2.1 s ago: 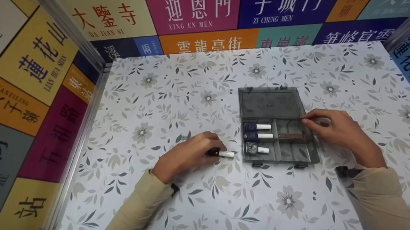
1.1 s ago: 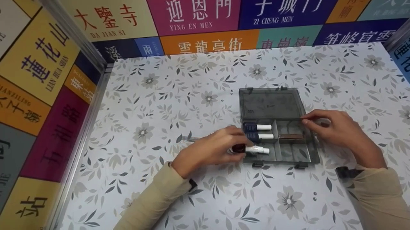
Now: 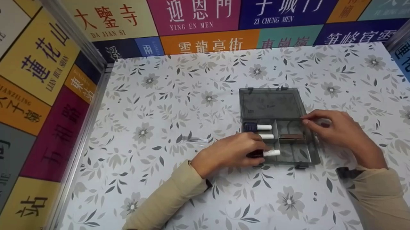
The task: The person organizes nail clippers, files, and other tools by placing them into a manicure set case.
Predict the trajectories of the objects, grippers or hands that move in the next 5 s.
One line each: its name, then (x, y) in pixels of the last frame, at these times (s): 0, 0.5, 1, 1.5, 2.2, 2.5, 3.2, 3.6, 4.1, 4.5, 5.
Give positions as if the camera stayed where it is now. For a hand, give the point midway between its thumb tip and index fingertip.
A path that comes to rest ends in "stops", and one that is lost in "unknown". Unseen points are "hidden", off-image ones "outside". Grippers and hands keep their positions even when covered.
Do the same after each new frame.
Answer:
thin clear manicure stick: (194, 139) (194, 139) (194, 139) hidden hidden hidden (196, 140) (198, 140) (198, 139) (201, 135) (214, 134)
left hand: (270, 153) (267, 155) (263, 153) (240, 144) (214, 139) (206, 138) (199, 137) (199, 137) (199, 137) (206, 133) (215, 132)

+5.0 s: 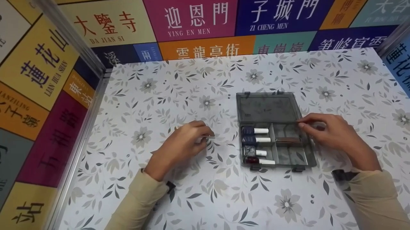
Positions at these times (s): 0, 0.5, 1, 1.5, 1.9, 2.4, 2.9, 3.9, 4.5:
thin clear manicure stick: (211, 137) (233, 138) (249, 141) (265, 144) (280, 145) (291, 146) (297, 145) (292, 149) hidden
left hand: (212, 136) (230, 134) (243, 134) (259, 139) (273, 140) (286, 141) (292, 141) (285, 140) (268, 138)

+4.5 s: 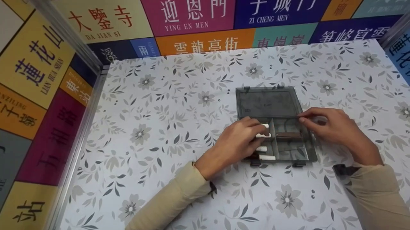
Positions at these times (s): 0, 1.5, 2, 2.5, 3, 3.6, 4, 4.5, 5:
small clear nail tip: hidden hidden (199, 142) (199, 142) (199, 142) (201, 142) (207, 138) (221, 137) (238, 137)
left hand: (268, 134) (211, 133) (203, 137) (203, 138) (203, 139) (203, 138) (209, 135) (225, 134) (241, 135)

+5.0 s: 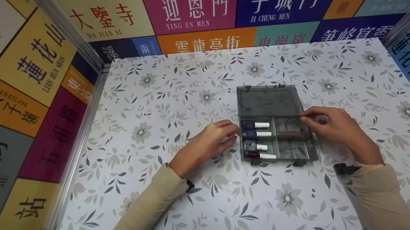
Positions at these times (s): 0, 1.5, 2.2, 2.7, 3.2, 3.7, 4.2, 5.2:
small clear nail tip: (238, 136) (285, 139) (290, 141) hidden hidden hidden hidden hidden
left hand: (241, 134) (285, 139) (289, 140) (283, 140) (267, 139) (249, 135) (234, 133) (210, 136)

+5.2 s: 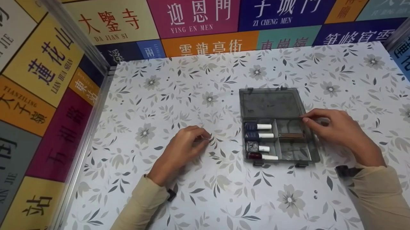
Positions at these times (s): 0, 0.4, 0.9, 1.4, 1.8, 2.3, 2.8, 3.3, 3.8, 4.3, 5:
small clear nail tip: hidden hidden hidden hidden (206, 146) (209, 142) (213, 139) (228, 138) (244, 138) (260, 142) (284, 143)
left hand: (212, 137) (211, 142) (211, 144) (210, 142) (209, 142) (212, 140) (217, 138) (231, 136) (247, 135) (262, 140) (285, 141)

